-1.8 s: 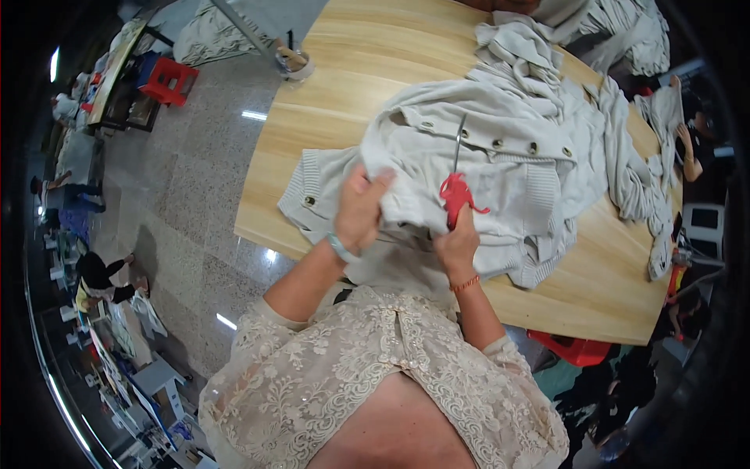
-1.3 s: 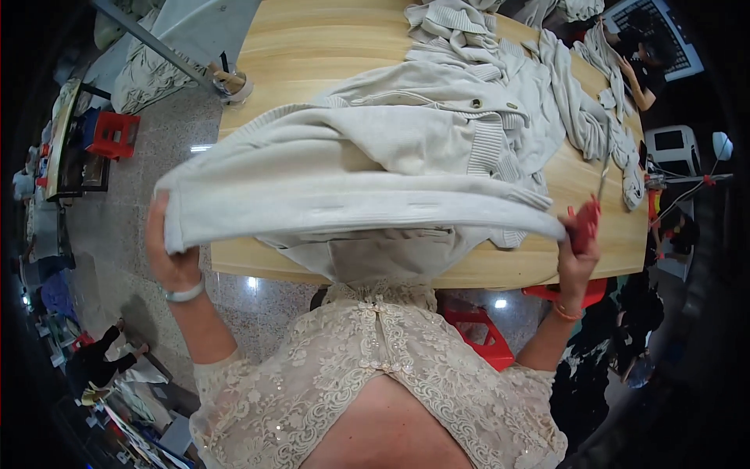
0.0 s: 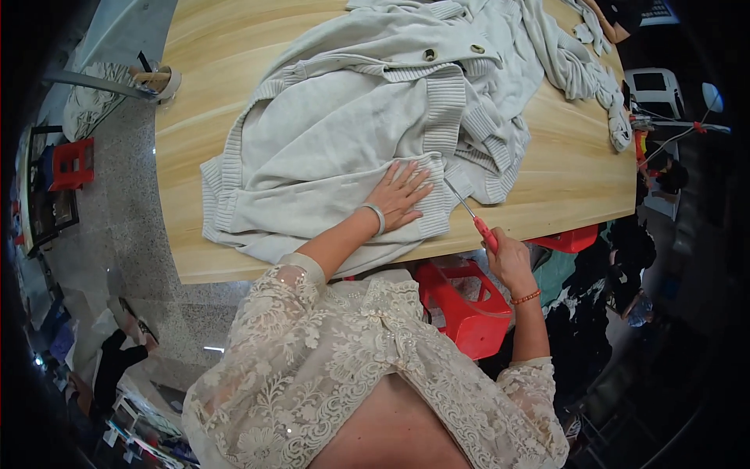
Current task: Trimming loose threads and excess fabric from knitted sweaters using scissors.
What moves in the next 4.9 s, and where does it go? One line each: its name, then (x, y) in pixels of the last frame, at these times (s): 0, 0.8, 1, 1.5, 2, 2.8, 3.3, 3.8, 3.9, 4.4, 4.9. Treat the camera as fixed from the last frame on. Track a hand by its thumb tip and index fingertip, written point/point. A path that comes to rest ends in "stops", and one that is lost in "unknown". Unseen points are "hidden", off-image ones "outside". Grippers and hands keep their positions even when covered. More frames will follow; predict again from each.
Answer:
red-handled tool with long metal tip: (482, 227) (476, 226) (450, 237) (332, 227) (319, 217) (357, 224) (491, 120) (493, 37) (497, 36) outside (450, 164)
light grey buttoned knit cardigan: (352, 135) (345, 135) (341, 142) (342, 138) (337, 141) (346, 140) (352, 121) (361, 123) (360, 123) (308, 94) (318, 159)
left hand: (420, 214)/(432, 186) (425, 212)/(432, 186) (392, 225)/(400, 200) (263, 206)/(249, 178) (242, 200)/(242, 184) (300, 219)/(292, 191) (280, 121)/(275, 108) (305, 83)/(300, 63) (296, 79)/(293, 67) (118, 84)/(109, 72) (251, 239)/(252, 225)
right hand: (486, 244)/(491, 237) (477, 244)/(485, 237) (457, 251)/(459, 238) (349, 244)/(353, 231) (333, 238)/(340, 227) (368, 244)/(377, 233) (480, 134)/(484, 141) (485, 65)/(494, 59) (486, 63)/(497, 57) (482, 6)/outside (455, 197)/(466, 179)

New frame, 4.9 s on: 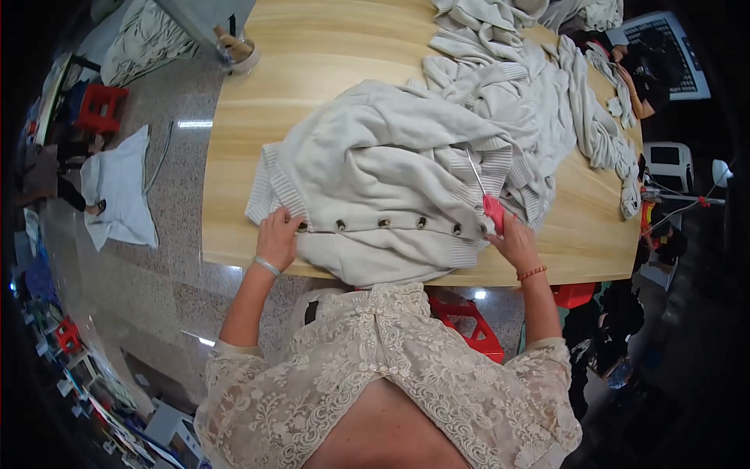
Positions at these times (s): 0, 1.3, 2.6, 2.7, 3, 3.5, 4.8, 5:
red-handled tool with long metal tip: (491, 206) (413, 260) (482, 222) (480, 227) (473, 258) (490, 262) (520, 252) (541, 216)
light grey buttoned knit cardigan: (381, 176) (380, 182) (395, 180) (394, 182) (388, 179) (393, 179) (415, 179) (408, 181)
left hand: (293, 234)/(299, 221) (347, 229)/(345, 217) (394, 226)/(389, 219) (402, 229)/(399, 218) (401, 225)/(404, 215) (442, 228)/(442, 215) (474, 209)/(474, 201) (452, 143)/(449, 109)
right hand: (489, 236)/(502, 222) (417, 277)/(423, 265) (486, 234)/(486, 214) (485, 240)/(484, 222) (478, 271)/(480, 262) (493, 276)/(496, 269) (518, 260)/(520, 261) (533, 223)/(534, 229)

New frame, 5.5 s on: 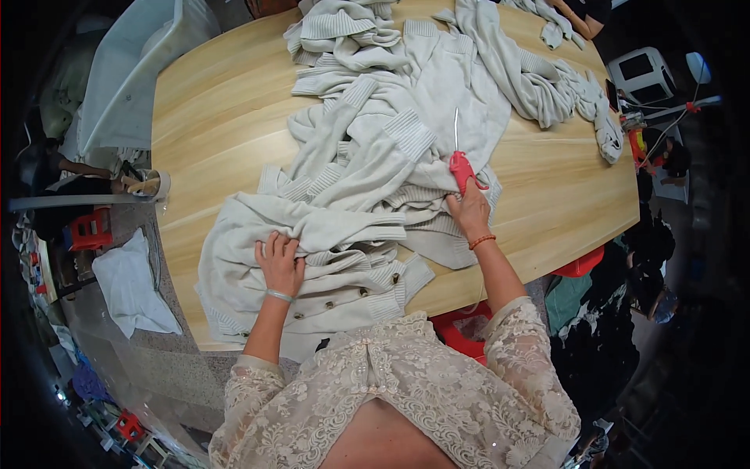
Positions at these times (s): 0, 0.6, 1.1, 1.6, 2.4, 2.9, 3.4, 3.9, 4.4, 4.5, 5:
red-handled tool with long metal tip: (461, 166) (566, 128) (728, 235) (670, 285) (391, 220) (390, 223) (427, 266) (436, 279) (448, 320) (439, 321) (459, 303)
light grey buttoned knit cardigan: (299, 260) (318, 289) stops
light grey buttoned knit cardigan: (381, 158) (457, 145) (595, 247) (636, 224) (310, 228) (276, 250) (285, 271) (308, 272) (289, 317) (300, 308) (285, 301)
left hand: (299, 259)/(297, 242) (382, 228)/(371, 171) (710, 204)/(715, 179) unknown
right hand: (451, 196)/(464, 183) (545, 167)/(560, 139) (684, 221)/(710, 207) (640, 286)/(652, 261) (394, 255)/(403, 235) (388, 261)/(390, 235) (421, 293)/(419, 287) (430, 307)/(427, 298) (442, 346)/(445, 328) (439, 347)/(442, 331) (440, 336)/(436, 325)

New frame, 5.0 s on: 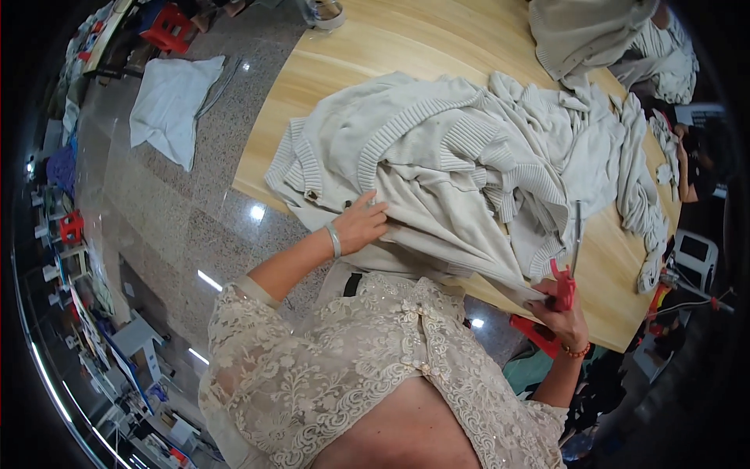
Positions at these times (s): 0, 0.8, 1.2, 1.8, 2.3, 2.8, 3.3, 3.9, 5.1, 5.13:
red-handled tool with long metal tip: (565, 284) (546, 271) (495, 224) (531, 255) (526, 289) (458, 260) (504, 282) (445, 259) (397, 260) (397, 260)
light grey buttoned knit cardigan: (445, 188) (410, 171) (407, 172) (419, 179) (418, 177) (417, 174) (413, 173) (401, 171) stops
left hand: (369, 233)/(386, 224) (267, 187)/(280, 186) (298, 190)/(280, 189) (295, 175)/(295, 170) (466, 263)/(484, 243) (463, 265)/(482, 244) (467, 262)/(482, 243) (369, 214)/(363, 188) (335, 190)/(333, 179) (340, 195)/(339, 183)
right hand: (533, 303)/(533, 293) (520, 297)/(522, 285) (489, 249)/(500, 246) (532, 265)/(542, 253) (530, 304)/(533, 297) (481, 277)/(481, 266) (508, 296)/(510, 288) (457, 275)/(454, 260) (409, 279)/(405, 257) (409, 278)/(405, 256)

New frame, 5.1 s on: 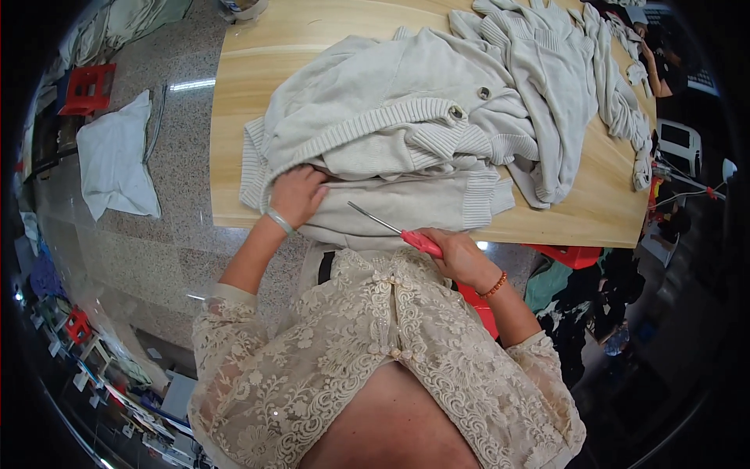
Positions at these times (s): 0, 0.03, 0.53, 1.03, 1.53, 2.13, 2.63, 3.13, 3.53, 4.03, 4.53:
red-handled tool with long metal tip: (415, 239) (414, 239) (423, 228) (521, 140) (492, 78) hidden (509, 160) (401, 211) (432, 210) (441, 215) (458, 216)
light grey buttoned knit cardigan: (381, 141) (380, 141) (374, 144) (384, 139) (375, 124) (407, 72) (389, 137) (385, 129) (387, 128) (385, 128) (379, 131)
left hand: (323, 188)/(316, 177) (331, 191)/(324, 179) (346, 187)/(339, 181) (439, 112)/(443, 94) (303, 53)/(315, 40) (103, 78)/(106, 53) (324, 201)/(322, 177) (310, 195)/(308, 191) (355, 193)/(351, 175) (371, 187)/(369, 174) (388, 177)/(391, 167)
right hand: (434, 254)/(422, 233) (433, 253)/(422, 233) (445, 245)/(440, 228) (516, 159)/(522, 161) (490, 111)/(503, 100) (645, 26)/(653, 22) (520, 173)/(526, 165) (421, 223)/(425, 209) (438, 223)/(440, 207) (453, 229)/(453, 213) (470, 230)/(470, 217)

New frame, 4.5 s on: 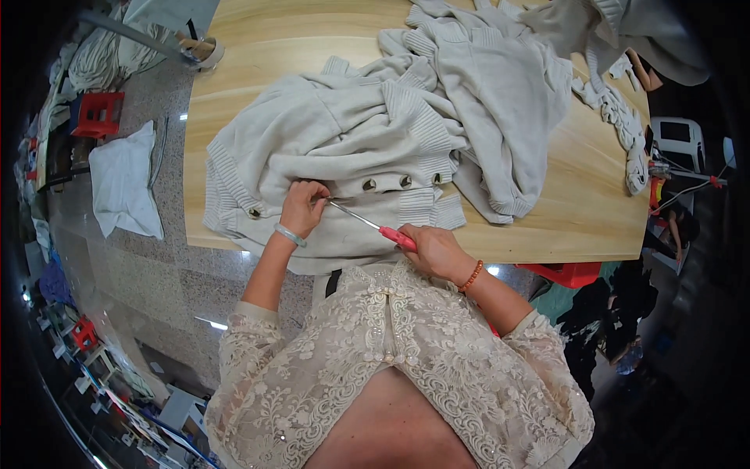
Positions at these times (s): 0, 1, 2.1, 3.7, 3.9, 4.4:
red-handled tool with long metal tip: (391, 236) (450, 236) (495, 232) (462, 135) (472, 91) (699, 179)
light grey buttoned knit cardigan: (340, 158) (321, 166) (327, 161) (299, 148) stops
light grey buttoned knit cardigan: hidden (457, 73) (457, 73) (368, 151) (368, 140) (447, 60)
left hand: (323, 201)/(324, 192) (398, 189)/(400, 179) (453, 170)/(457, 158) outside unknown
right hand: (405, 249)/(406, 236) (453, 252)/(457, 245) (493, 241)/(498, 236) (438, 170)/(456, 142) (451, 121)/(462, 104) (663, 176)/(672, 160)

